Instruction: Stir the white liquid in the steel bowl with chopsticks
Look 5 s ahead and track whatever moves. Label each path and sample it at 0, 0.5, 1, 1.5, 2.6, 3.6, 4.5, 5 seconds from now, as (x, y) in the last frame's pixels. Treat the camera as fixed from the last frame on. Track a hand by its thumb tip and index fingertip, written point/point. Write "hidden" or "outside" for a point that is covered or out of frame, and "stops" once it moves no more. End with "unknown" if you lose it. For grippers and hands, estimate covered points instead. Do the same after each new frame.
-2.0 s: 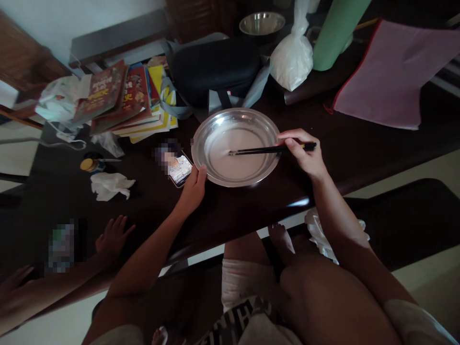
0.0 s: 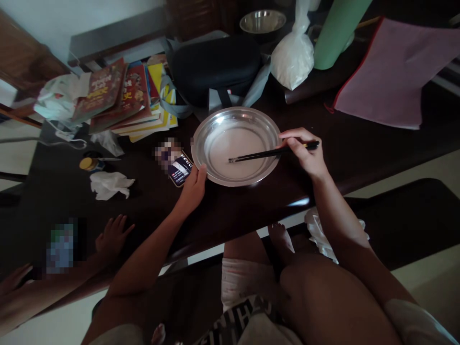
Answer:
pair of black chopsticks: (274, 152) (279, 147) (278, 152) (276, 148) (284, 147) (278, 147) (273, 150) (282, 149)
right hand: (289, 139)/(280, 137) (295, 137)/(284, 134) (293, 137)/(283, 135) (292, 138)/(282, 136) (299, 133)/(289, 131) (295, 135)/(285, 134) (289, 140)/(280, 137) (296, 135)/(286, 134)

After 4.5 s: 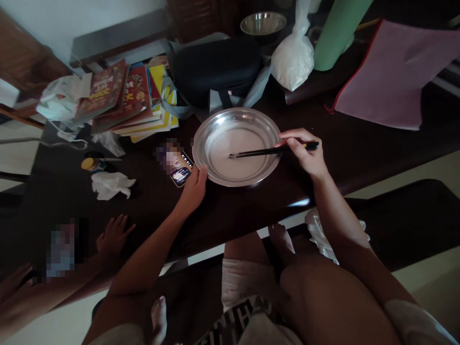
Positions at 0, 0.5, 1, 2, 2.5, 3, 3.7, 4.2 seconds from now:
pair of black chopsticks: (274, 150) (283, 149) (273, 151) (274, 152) (281, 146) (274, 153) (275, 152) (277, 146)
right hand: (289, 141)/(281, 138) (297, 135)/(286, 135) (288, 142)/(279, 139) (289, 141)/(280, 138) (295, 135)/(285, 135) (290, 141)/(279, 140) stops

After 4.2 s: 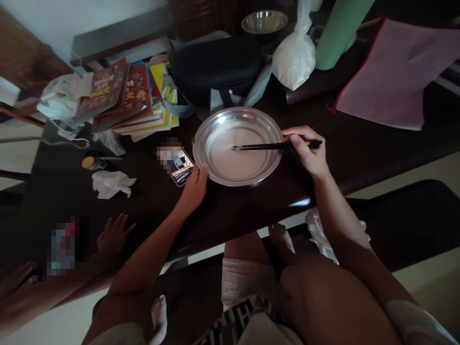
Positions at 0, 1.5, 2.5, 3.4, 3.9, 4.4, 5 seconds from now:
left hand: (206, 164)/(211, 158) (206, 165)/(210, 159) (205, 165)/(209, 160) (205, 165)/(211, 160) (206, 165)/(210, 160) (208, 163)/(206, 170) (194, 160)/(207, 172)

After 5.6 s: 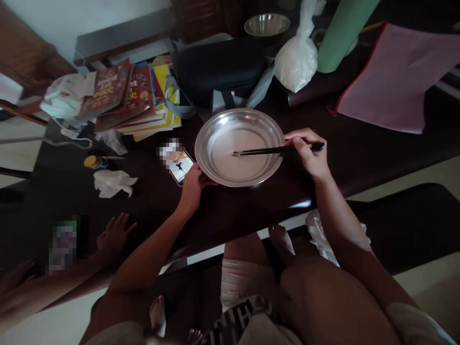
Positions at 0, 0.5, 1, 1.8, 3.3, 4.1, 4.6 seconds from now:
left hand: (204, 171)/(208, 168) (197, 164)/(209, 168) (201, 171)/(208, 168) (203, 163)/(212, 173) (203, 164)/(213, 176) (201, 168)/(214, 174) (197, 161)/(202, 160)

